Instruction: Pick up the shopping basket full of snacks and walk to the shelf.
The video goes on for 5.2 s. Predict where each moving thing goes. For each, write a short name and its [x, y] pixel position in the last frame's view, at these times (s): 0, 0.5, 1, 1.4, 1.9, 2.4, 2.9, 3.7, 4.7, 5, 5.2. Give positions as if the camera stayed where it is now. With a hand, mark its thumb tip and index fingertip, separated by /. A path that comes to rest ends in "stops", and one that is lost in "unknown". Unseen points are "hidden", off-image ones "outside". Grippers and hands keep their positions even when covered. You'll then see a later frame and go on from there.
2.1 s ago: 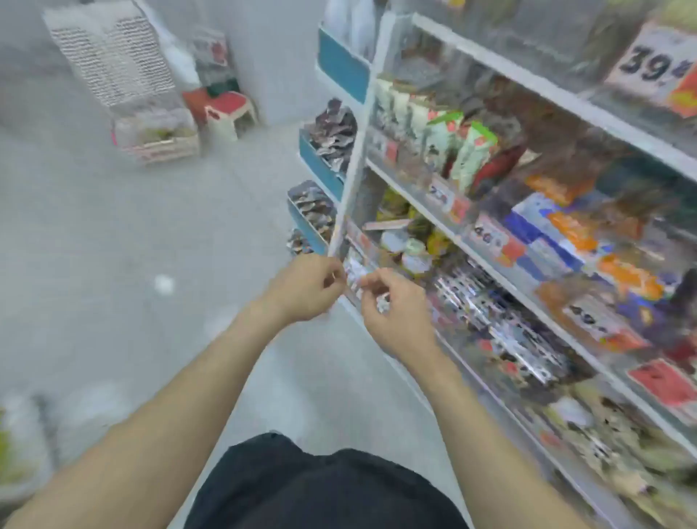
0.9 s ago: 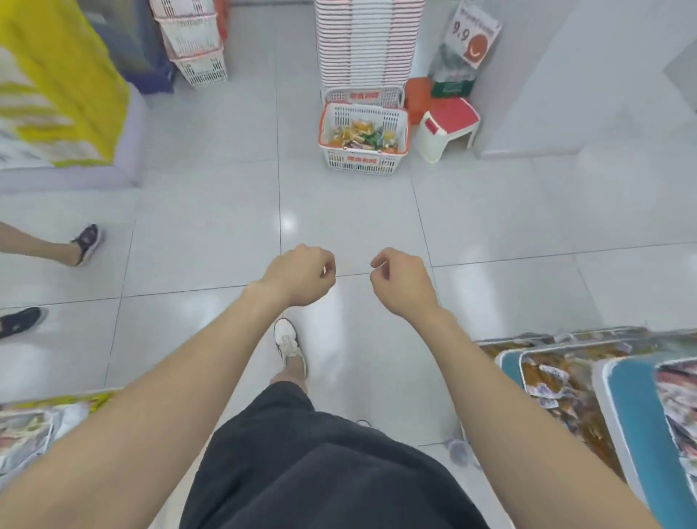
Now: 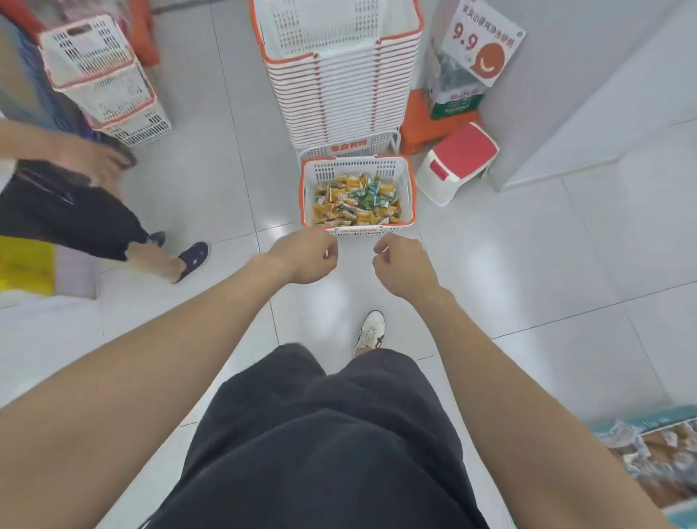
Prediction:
white shopping basket with orange handles: [357, 196] [357, 196] [360, 196] [358, 189] [354, 197] [357, 184] [355, 194] [333, 282] outside outside outside
left hand: [330, 255]/[331, 263] [311, 166]/[314, 174] [307, 192]/[300, 191] [325, 177]/[321, 179] [371, 192]/[372, 192] [350, 181]/[355, 176] [358, 171]/[359, 171] [353, 256]/[353, 265] outside outside outside
right hand: [384, 257]/[378, 253] [347, 173]/[346, 177] [337, 195]/[338, 197] [353, 198]/[354, 203] [403, 210]/[410, 209] [353, 189]/[355, 187] [354, 181]/[342, 187] [308, 300]/[314, 296] outside outside outside

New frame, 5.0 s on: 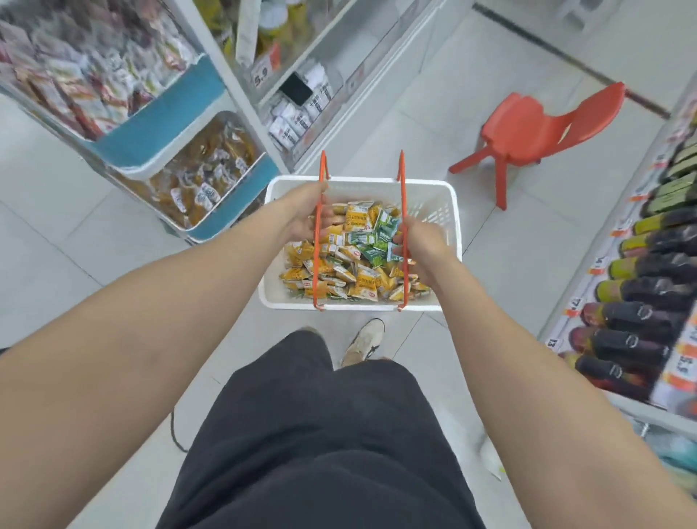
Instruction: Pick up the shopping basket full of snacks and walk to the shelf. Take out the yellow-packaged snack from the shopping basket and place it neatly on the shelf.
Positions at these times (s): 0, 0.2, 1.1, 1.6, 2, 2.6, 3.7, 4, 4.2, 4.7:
white shopping basket with orange handles: [359, 244] [394, 196] [429, 97] [413, 116] [410, 121] stops
left hand: [325, 188]/[329, 204] [365, 129]/[367, 143] [427, 60]/[419, 63] [414, 102]/[407, 101] [408, 119]/[385, 110] [395, 11]/[397, 21] outside [404, 62]/[405, 70] [403, 96]/[404, 101] [406, 107]/[407, 113]
right hand: [406, 222]/[397, 229] [446, 147]/[435, 155] [480, 15]/[479, 26] [450, 62]/[448, 66] [453, 75]/[450, 72] outside/[421, 7] outside [417, 47]/[417, 55] [415, 77]/[414, 84] [426, 80]/[427, 77]

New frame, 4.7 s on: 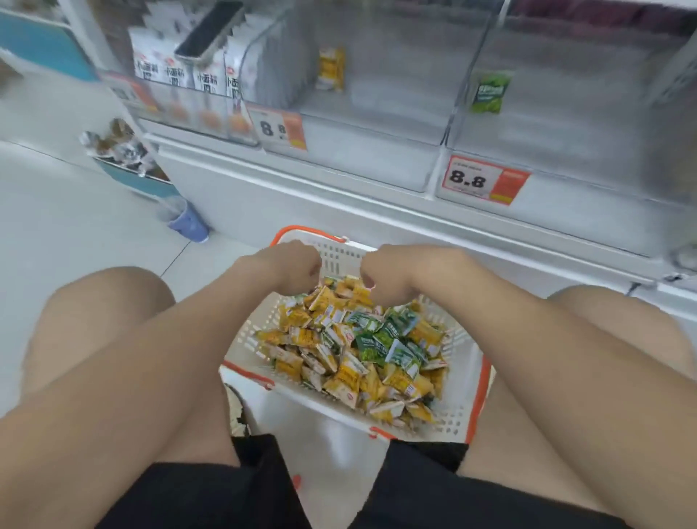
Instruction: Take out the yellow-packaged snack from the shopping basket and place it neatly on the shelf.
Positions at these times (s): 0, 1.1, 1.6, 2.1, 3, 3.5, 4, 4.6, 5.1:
yellow snack packet: hidden hidden [335, 248] [332, 133] [328, 75] [333, 66] stops
yellow snack packet: hidden hidden hidden hidden hidden hidden hidden [309, 286] [319, 298]
left hand: [312, 274]/[307, 282] [319, 239]/[313, 250] [293, 225]/[314, 217] [323, 134]/[326, 125] [292, 99]/[288, 123] [295, 103]/[282, 125] [288, 94]/[289, 103] [312, 259]/[306, 260] [280, 304]/[299, 299]
right hand: [375, 289]/[387, 291] [369, 289]/[350, 284] [338, 241]/[334, 230] [329, 137]/[338, 118] [316, 80]/[328, 77] [331, 69]/[353, 52] [331, 83]/[327, 88] [340, 258]/[338, 260] [355, 280]/[350, 287]

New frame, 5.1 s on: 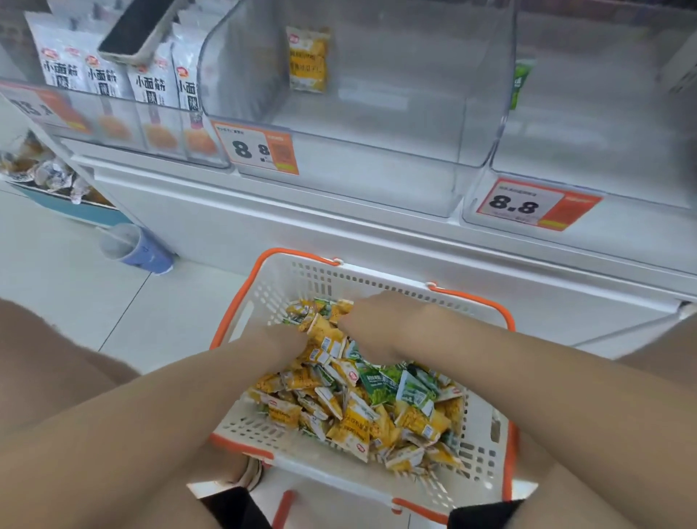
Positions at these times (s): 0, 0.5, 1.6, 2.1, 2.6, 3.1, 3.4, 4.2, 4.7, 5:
yellow snack packet: [321, 339] [319, 311] [365, 119] [322, 83] [302, 66] [303, 64] [304, 70] stops
left hand: [276, 353]/[297, 341] [302, 290]/[314, 298] [340, 161]/[346, 139] [330, 114]/[311, 106] [289, 106]/[258, 130] [289, 111]/[261, 121] [306, 86]/[272, 117] [332, 366]/[327, 353] [312, 350]/[330, 349] [324, 301]/[327, 305]
right hand: [373, 329]/[366, 336] [357, 301]/[345, 289] [376, 119]/[392, 93] [335, 73]/[328, 97] [285, 67]/[309, 62] [300, 67]/[318, 66] [313, 90]/[311, 99] [386, 337]/[382, 346] [383, 322]/[383, 330] [355, 298]/[360, 282]

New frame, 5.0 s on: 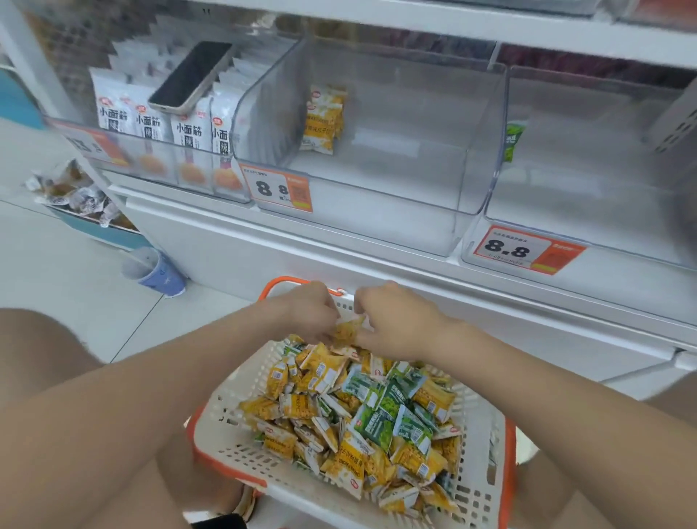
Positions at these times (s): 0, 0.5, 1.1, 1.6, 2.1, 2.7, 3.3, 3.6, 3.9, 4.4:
yellow snack packet: [348, 330] [349, 217] [334, 208] [346, 166] [331, 121] [316, 120] [318, 116] [319, 124] stops
left hand: [329, 329]/[331, 334] [323, 181]/[332, 203] [319, 158]/[322, 185] [331, 179]/[331, 160] [286, 138]/[283, 121] [280, 157]/[283, 179] [281, 155]/[283, 178] [279, 153]/[276, 175] [263, 141]/[260, 128] [317, 393]/[311, 390]
right hand: [358, 328]/[364, 313] [342, 227]/[352, 193] [338, 199]/[334, 198] [355, 149]/[346, 158] [318, 126]/[333, 126] [295, 135]/[325, 125] [305, 130]/[325, 133] [315, 148]/[316, 146] [333, 116]/[315, 120] [383, 372]/[380, 382]

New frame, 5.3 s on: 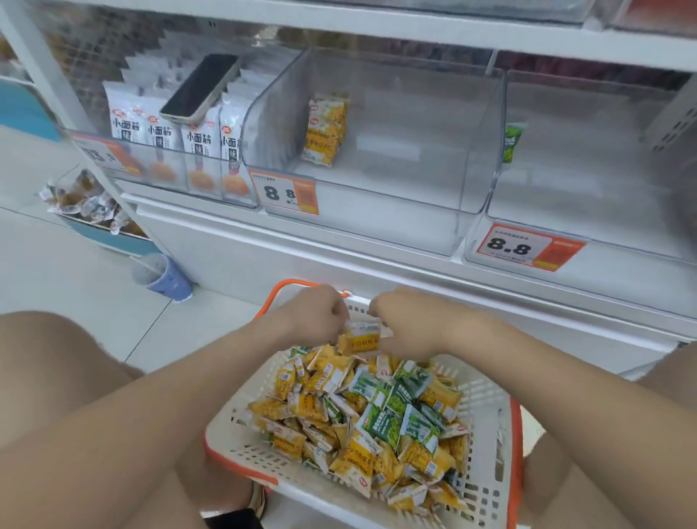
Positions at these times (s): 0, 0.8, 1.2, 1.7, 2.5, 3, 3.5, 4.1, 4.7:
yellow snack packet: [359, 336] [355, 222] [349, 203] [326, 133] [316, 137] stops
left hand: [334, 318]/[336, 332] [359, 254]/[362, 238] [353, 234]/[355, 212] [267, 196]/[280, 175] [246, 184]/[271, 187] [279, 177]/[290, 156] [328, 355]/[319, 349] [336, 394]/[338, 355] [352, 321]/[359, 324]
right hand: [377, 339]/[386, 329] [365, 208]/[361, 216] [350, 198]/[352, 192] [319, 122]/[334, 137] [314, 136]/[324, 140] [339, 139]/[322, 146] [377, 318]/[369, 319] [391, 334]/[393, 339] [357, 311]/[359, 285]

